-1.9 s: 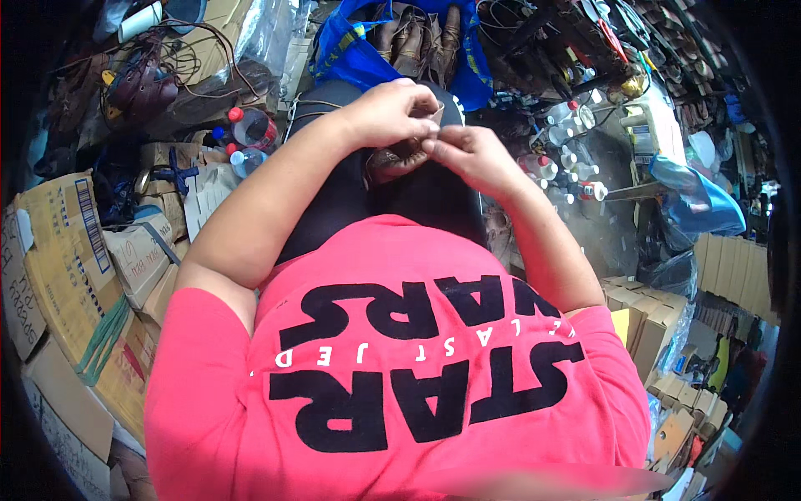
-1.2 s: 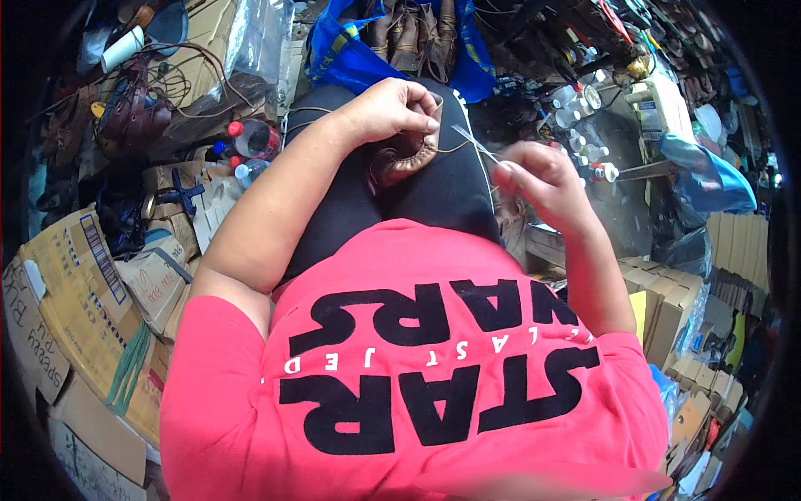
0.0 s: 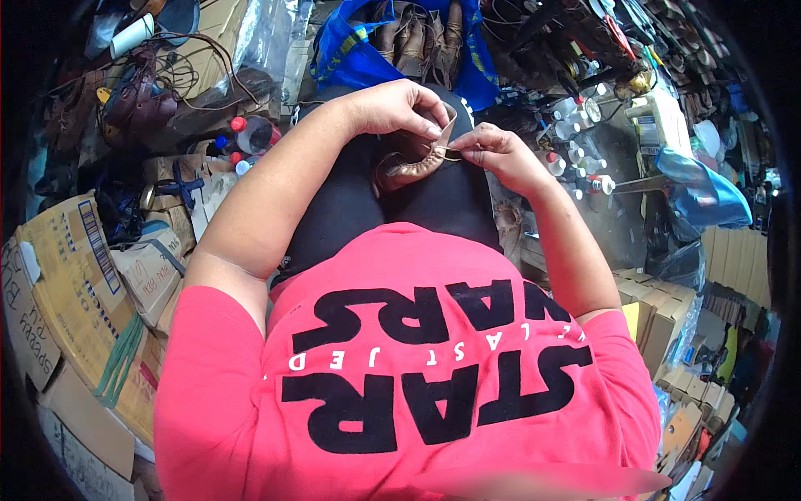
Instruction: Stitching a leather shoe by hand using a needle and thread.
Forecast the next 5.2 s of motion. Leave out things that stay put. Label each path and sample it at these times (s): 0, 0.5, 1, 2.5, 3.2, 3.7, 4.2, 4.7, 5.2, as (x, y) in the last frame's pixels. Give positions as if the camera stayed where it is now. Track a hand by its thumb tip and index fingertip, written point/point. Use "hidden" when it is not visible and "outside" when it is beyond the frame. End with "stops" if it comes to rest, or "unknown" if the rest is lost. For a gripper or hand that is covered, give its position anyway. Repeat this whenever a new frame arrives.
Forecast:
brown leather shoe: (414, 153) (411, 153) (413, 141) (417, 143) (421, 137) (412, 139) stops
tan stitching cord: (449, 153) (441, 147) (401, 137) (430, 142) (466, 134) (432, 145) (339, 132) (434, 145) (425, 142)
left hand: (438, 138)/(444, 130) (439, 138)/(442, 126) (379, 149)/(392, 136) (418, 145)/(418, 137) (422, 141)/(420, 136) (394, 145)/(391, 141) (451, 188)/(440, 193) (141, 104)/(136, 86) (222, 131)/(224, 139)
right hand: (462, 156)/(451, 149) (455, 152)/(448, 143) (454, 166)/(443, 152) (439, 147)/(438, 142) (500, 121)/(503, 118) (457, 147)/(457, 143) (456, 99)/(442, 103) (584, 194)/(591, 171) (508, 161)/(514, 158)

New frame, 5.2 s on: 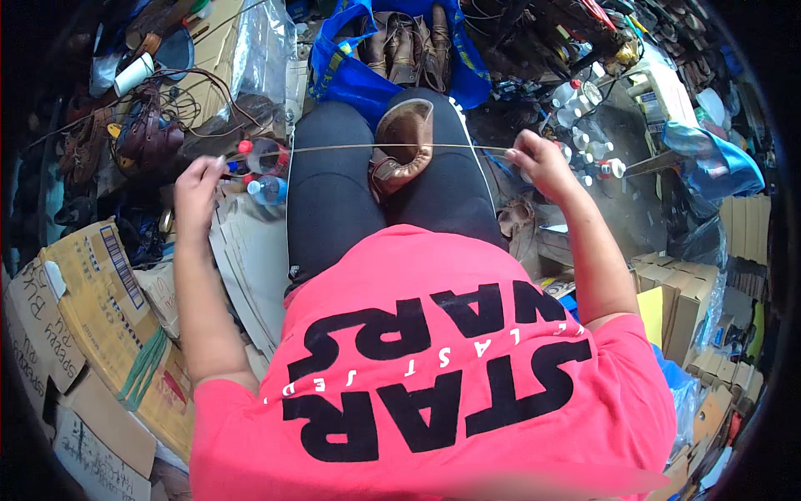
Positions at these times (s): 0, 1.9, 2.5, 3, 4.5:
tan stitching cord: (419, 145) (415, 149) (422, 141) (416, 142) (450, 164)
left hand: (229, 153)/(233, 160) (350, 184)/(358, 161) (282, 80)/(311, 90) (252, 142)/(250, 131) (436, 135)/(435, 130)
right hand: (507, 154)/(513, 151) (457, 123)/(449, 139) (499, 85)/(481, 100) (520, 137)/(514, 120) (467, 172)/(484, 180)

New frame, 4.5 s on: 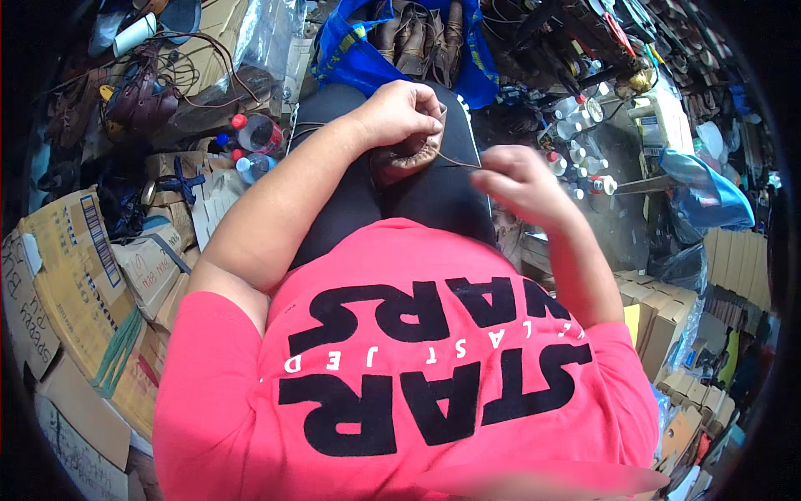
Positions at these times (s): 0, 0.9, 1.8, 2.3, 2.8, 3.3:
tan stitching cord: (456, 163) (440, 146) (414, 138) (422, 141) (434, 149) (431, 141)
left hand: (442, 130)/(441, 125) (421, 134)/(443, 130) (367, 108)/(394, 105) (393, 138)/(404, 130) (396, 139)/(407, 132) (399, 145)/(413, 130)
right hand: (472, 174)/(487, 183) (458, 152)/(447, 140) (449, 155)/(441, 142) (459, 156)/(440, 142) (457, 145)/(440, 139) (449, 152)/(439, 136)

